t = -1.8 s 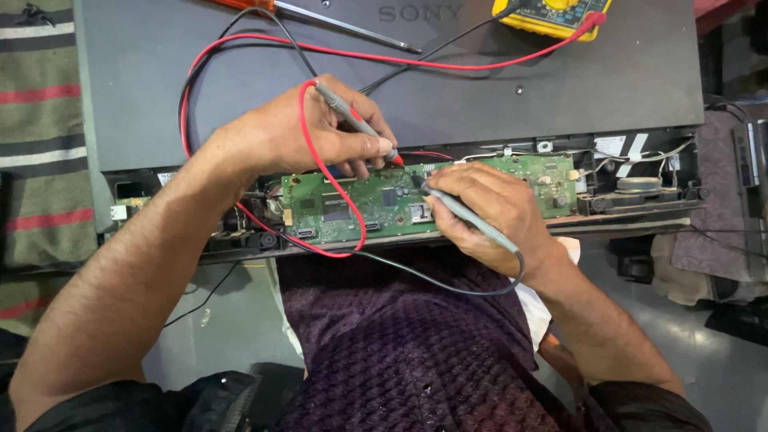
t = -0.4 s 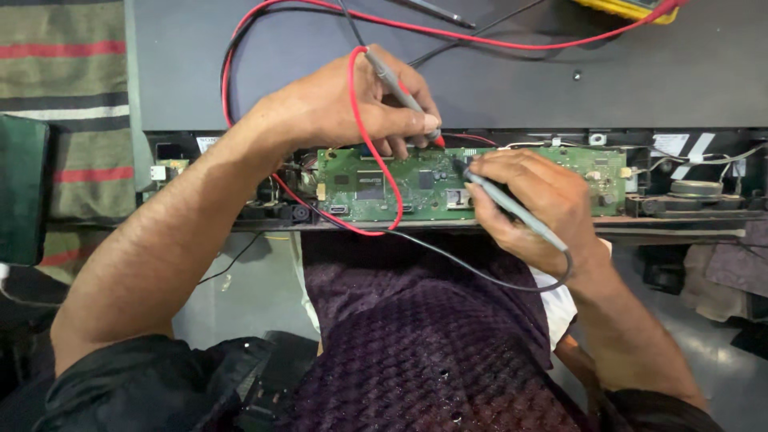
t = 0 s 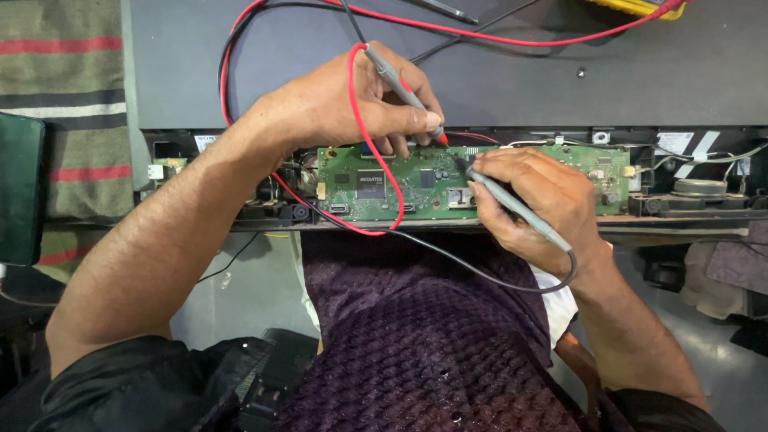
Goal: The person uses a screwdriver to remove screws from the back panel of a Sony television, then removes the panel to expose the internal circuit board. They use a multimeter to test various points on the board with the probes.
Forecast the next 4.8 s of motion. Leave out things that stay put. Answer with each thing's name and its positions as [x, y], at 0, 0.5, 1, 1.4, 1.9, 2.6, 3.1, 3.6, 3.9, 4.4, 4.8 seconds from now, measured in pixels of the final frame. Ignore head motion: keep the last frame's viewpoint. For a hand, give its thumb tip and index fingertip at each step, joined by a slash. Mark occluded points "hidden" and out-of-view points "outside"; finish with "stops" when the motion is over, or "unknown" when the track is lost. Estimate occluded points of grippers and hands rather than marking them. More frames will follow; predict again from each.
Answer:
grey multimeter probe with red tip and red lead: [404, 92] [404, 93] [405, 94] [404, 95] [405, 94] [406, 95] [403, 223] [416, 227] stops
grey multimeter probe with black tip and black lead: [516, 206] [514, 205] [517, 206] [515, 205] [516, 205] [522, 202] [538, 183] [536, 186] stops
left hand: [436, 125]/[434, 128] [435, 126]/[435, 128] [437, 126]/[439, 127] [436, 126]/[438, 130] [437, 127]/[438, 129] [437, 128]/[438, 128] [435, 206]/[444, 168] stops
right hand: [474, 183]/[481, 165] [473, 183]/[480, 163] [478, 185]/[484, 167] [475, 184]/[484, 167] [476, 182]/[484, 167] [480, 178]/[486, 163] [498, 164]/[501, 140] [491, 171]/[493, 155] stops

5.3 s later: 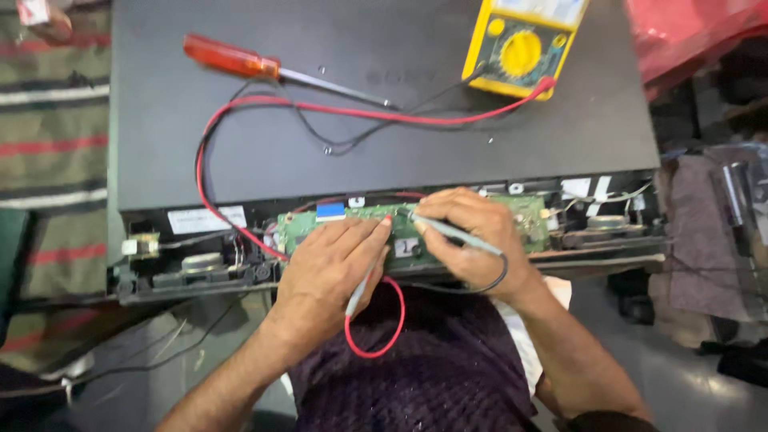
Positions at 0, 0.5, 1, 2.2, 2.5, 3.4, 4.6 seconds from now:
grey multimeter probe with red tip and red lead: [365, 276] [366, 277] [368, 275] [355, 284] [351, 289] [344, 296] [365, 282]
grey multimeter probe with black tip and black lead: [455, 233] [454, 233] [453, 236] [447, 232] [467, 221] [483, 236] [460, 243]
left hand: [382, 259]/[388, 220] [383, 261]/[387, 222] [381, 262]/[383, 226] [371, 259]/[367, 228] [367, 258]/[361, 228] [365, 265]/[360, 241] [382, 261]/[379, 229]
right hand: [422, 227]/[421, 212] [422, 229]/[420, 214] [422, 228]/[417, 215] [409, 225]/[405, 210] [436, 206]/[434, 196] [451, 215]/[448, 209] [420, 234]/[418, 218]

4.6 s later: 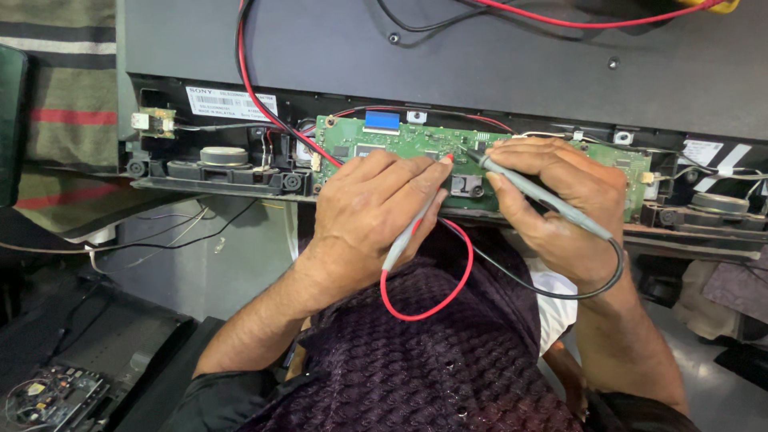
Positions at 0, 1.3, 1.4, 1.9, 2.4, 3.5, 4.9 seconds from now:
grey multimeter probe with red tip and red lead: [414, 221] [414, 218] [413, 218] [412, 220] [418, 227] [407, 166] [404, 154]
left hand: [439, 199]/[447, 159] [440, 199]/[448, 159] [439, 199]/[447, 160] [441, 203]/[450, 174] [449, 216]/[465, 196] [448, 174]/[444, 153] [445, 170]/[438, 158]
right hand: [492, 174]/[497, 153] [488, 175]/[492, 154] [489, 177]/[493, 154] [494, 185]/[496, 166] [500, 197]/[500, 176] [498, 193]/[499, 174] [494, 193]/[494, 176]

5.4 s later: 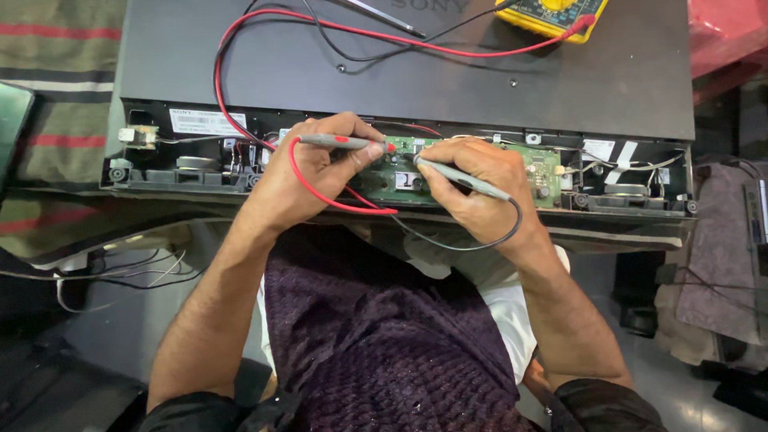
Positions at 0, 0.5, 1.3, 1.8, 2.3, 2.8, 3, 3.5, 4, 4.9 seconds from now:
grey multimeter probe with red tip and red lead: [343, 142] [343, 141] [356, 174] [374, 168] [381, 163] [382, 162] [382, 162] stops
grey multimeter probe with black tip and black lead: [462, 178] [492, 169] [507, 187] [486, 190] [485, 180] [485, 178] [485, 177] [485, 177] [484, 178] [495, 177]
left hand: [380, 150]/[376, 144] [381, 147]/[380, 142] [387, 178]/[398, 148] [401, 170]/[405, 137] [406, 165]/[406, 133] [408, 165]/[408, 133] [408, 165]/[409, 134] [408, 164]/[408, 134] [409, 164]/[409, 134] [406, 164]/[405, 139]
right hand: [426, 172]/[425, 155] [456, 154]/[453, 138] [470, 162]/[476, 149] [452, 164]/[455, 152] [449, 158]/[453, 146] [447, 158]/[451, 144] [447, 158]/[450, 145] [446, 157]/[449, 145] [446, 157]/[449, 144] [453, 156]/[454, 149]

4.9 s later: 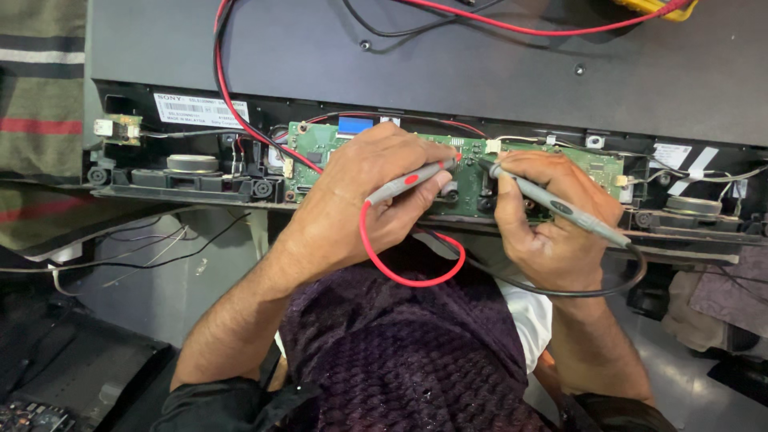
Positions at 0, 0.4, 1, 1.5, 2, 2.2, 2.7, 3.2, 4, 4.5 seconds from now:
grey multimeter probe with red tip and red lead: [413, 179] [414, 180] [414, 180] [414, 182] [413, 181] [407, 179] [392, 222] [387, 234] stops
grey multimeter probe with black tip and black lead: [556, 205] [552, 205] [549, 203] [548, 203] [547, 202] [559, 206] [573, 217] [574, 221] [567, 227] [579, 235]
left hand: [448, 187]/[449, 158] [450, 189]/[451, 160] [450, 190]/[451, 160] [446, 190]/[452, 158] [446, 191]/[453, 160] [442, 181]/[446, 155] [428, 205]/[429, 190] [423, 215]/[425, 196] [421, 216]/[420, 200] [423, 210]/[430, 192]
right hand: [503, 173]/[506, 165] [498, 175]/[503, 164] [497, 174]/[502, 165] [497, 174]/[504, 165] [496, 175]/[502, 166] [509, 173]/[512, 165] [522, 182]/[526, 178] [523, 185]/[527, 177] [516, 185]/[521, 176] [528, 190]/[536, 183]

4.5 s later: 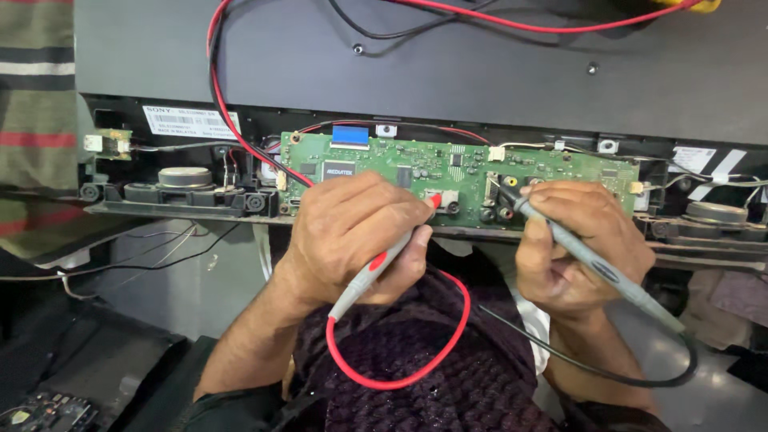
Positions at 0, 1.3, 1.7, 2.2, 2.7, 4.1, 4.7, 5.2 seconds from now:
grey multimeter probe with red tip and red lead: [382, 259] [380, 252] [379, 253] [379, 252] [379, 254] [9, 303] [101, 232] [107, 232]
grey multimeter probe with black tip and black lead: [587, 257] [568, 308] [569, 310] [570, 311] [570, 310] [300, 237] [276, 213] [262, 218]
left hand: [418, 230]/[424, 212] [425, 218]/[426, 201] [425, 220]/[425, 201] [425, 222]/[425, 203] [425, 223]/[425, 204] [59, 272]/[56, 248] [149, 217]/[145, 213] [153, 215]/[148, 215]
right hand: [532, 206]/[541, 199] [509, 254]/[521, 247] [508, 254]/[520, 248] [511, 254]/[522, 247] [512, 252]/[522, 248] [249, 222]/[242, 203] [234, 217]/[228, 200] [229, 225]/[216, 201]

